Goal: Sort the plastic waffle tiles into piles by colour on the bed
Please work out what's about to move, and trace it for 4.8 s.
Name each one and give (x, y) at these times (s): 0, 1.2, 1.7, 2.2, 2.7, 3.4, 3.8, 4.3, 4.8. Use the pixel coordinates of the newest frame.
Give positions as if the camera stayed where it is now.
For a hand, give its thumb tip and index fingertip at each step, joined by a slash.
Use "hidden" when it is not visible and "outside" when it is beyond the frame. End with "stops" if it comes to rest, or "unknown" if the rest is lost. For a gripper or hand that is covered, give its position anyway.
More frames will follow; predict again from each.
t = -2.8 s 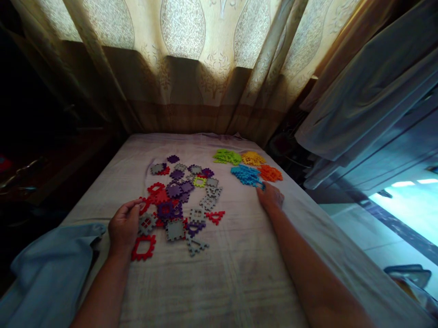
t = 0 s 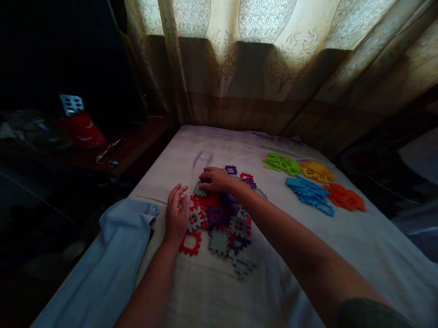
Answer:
heap of mixed red, purple and grey tiles: (222, 210) (228, 207) (230, 203) stops
grey triangle tile: (241, 265) (240, 245) (242, 250) (248, 259) (306, 233) (324, 246) stops
grey four-hole square tile: (195, 219) (195, 219) (195, 219) (198, 221) (198, 223) (243, 255) (272, 247) (336, 241) (338, 248)
grey solid square tile: (219, 241) (219, 241) (219, 241) (219, 241) (219, 241) (219, 241) (219, 241) (219, 241) (234, 237)
left hand: (186, 195)/(187, 189) (210, 238)/(204, 215) (194, 231)/(193, 217) (202, 231)/(197, 215) (203, 230)/(197, 215) (238, 264)/(236, 235) (237, 261)/(236, 233) (230, 239)/(225, 216) (230, 241)/(227, 218)
right hand: (200, 185)/(198, 178) (247, 249)/(246, 235) (248, 257)/(245, 249) (251, 261)/(248, 255) (306, 234)/(304, 233) (255, 249)/(249, 238) (274, 238)/(266, 229) (335, 234)/(329, 226) (334, 236)/(328, 228)

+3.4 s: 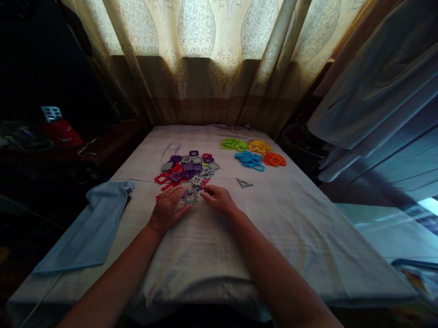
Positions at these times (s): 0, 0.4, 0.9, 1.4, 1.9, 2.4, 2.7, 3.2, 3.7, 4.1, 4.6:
grey four-hole square tile: (191, 196) (208, 187) (250, 179) (248, 182) (248, 182) (248, 182) hidden hidden hidden hidden hidden
grey solid square tile: (184, 187) (184, 187) (184, 187) (188, 190) (192, 190) (220, 178) (247, 173) (241, 177) stops
left hand: (190, 204)/(189, 188) (190, 203)/(188, 187) (187, 194)/(184, 181) (188, 195)/(185, 182) (191, 197)/(189, 181) (194, 197)/(193, 181) (191, 195)/(191, 181) (187, 195)/(187, 186) (175, 191)/(177, 185) stops
right hand: (201, 193)/(199, 190) (213, 184)/(212, 183) (257, 179)/(257, 177) (258, 182)/(257, 179) (217, 185)/(215, 185) (224, 181)/(223, 180) (251, 176)/(250, 172) (237, 183)/(232, 180) (201, 187)/(200, 181) (198, 185)/(199, 181) (208, 181)/(208, 178)

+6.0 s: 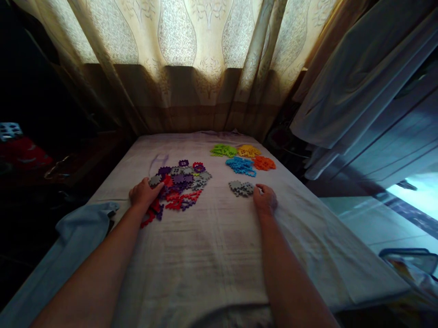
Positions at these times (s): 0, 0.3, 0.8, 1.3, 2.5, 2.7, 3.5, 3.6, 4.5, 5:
grey solid square tile: (155, 180) (156, 179) (198, 191) (209, 198) (237, 191) stops
grey triangle tile: hidden hidden hidden hidden (199, 186) (199, 186) (213, 181) (222, 182) (228, 186) (228, 186)
left hand: (162, 183)/(149, 180) (159, 182)/(150, 180) (193, 200)/(190, 183) (204, 206)/(204, 188) (191, 205)/(190, 198) (191, 198)/(190, 194) (207, 186)/(204, 187) (216, 188)/(213, 189) (204, 186)/(201, 179) (202, 186)/(202, 181)
right hand: (257, 188)/(255, 186) (257, 187)/(256, 185) (236, 187)/(233, 185) (215, 196)/(214, 194) (255, 186)/(252, 185) (256, 186)/(252, 184) (255, 184)/(252, 183) stops

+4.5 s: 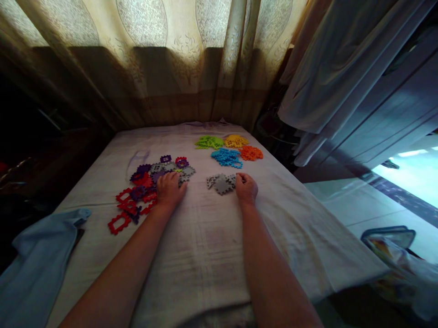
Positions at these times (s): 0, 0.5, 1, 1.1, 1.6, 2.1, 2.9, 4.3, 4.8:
grey perforated tile: (184, 179) (185, 179) (209, 175) (216, 178) (212, 184) (212, 184) (212, 184) hidden hidden
grey open square tile: (189, 170) (189, 170) (189, 170) (189, 170) (189, 170) (189, 170) (189, 170) (181, 179) (234, 174)
left hand: (185, 183)/(182, 176) (184, 183)/(184, 177) (208, 178)/(209, 173) (216, 182)/(214, 174) (195, 186)/(195, 179) (188, 187)/(186, 180) (199, 193)/(198, 183) (170, 200)/(174, 195) (169, 200)/(174, 196)
right hand: (238, 175)/(235, 176) (238, 175)/(236, 175) (239, 175)/(236, 175) (239, 175)/(236, 175) (238, 175)/(236, 175) (238, 175)/(236, 175) (238, 175)/(235, 175) (182, 183)/(184, 175) (231, 177)/(240, 171)

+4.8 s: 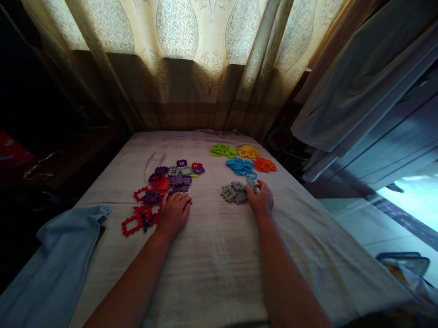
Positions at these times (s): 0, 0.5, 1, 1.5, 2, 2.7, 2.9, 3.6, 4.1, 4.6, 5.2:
grey solid square tile: (186, 170) (186, 170) (186, 170) (183, 171) (180, 174) (187, 177) (196, 177) (225, 182) stops
grey perforated tile: hidden hidden hidden hidden hidden hidden (184, 176) (184, 176) (184, 176) (184, 177) (231, 176)
left hand: (188, 204)/(192, 200) (185, 204)/(189, 200) (155, 199)/(155, 194) stops
right hand: (248, 186)/(257, 181) (246, 187)/(253, 182) (199, 182)/(199, 174) (182, 176)/(187, 171) (180, 178)/(185, 177) (188, 178)/(190, 179) (199, 174)/(200, 176) (233, 176)/(233, 178) (197, 182)/(194, 181) (191, 181)/(192, 182) (237, 182)/(237, 182)

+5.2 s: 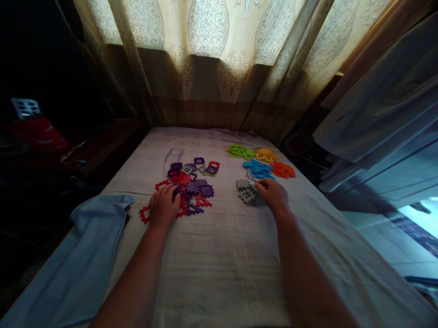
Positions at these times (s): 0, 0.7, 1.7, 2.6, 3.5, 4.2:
grey perforated tile: (250, 179) (241, 186) (243, 188) hidden hidden hidden
grey open tile: (201, 169) (201, 169) (200, 171) (249, 181) hidden hidden
grey four-hole square tile: (190, 169) (190, 169) (190, 169) (190, 169) (187, 170) (224, 166)
right hand: (257, 185)/(256, 185) (242, 183)/(240, 183) (204, 173)/(203, 172) (246, 182)/(244, 177) (188, 174)/(190, 170) (228, 168)/(224, 165)

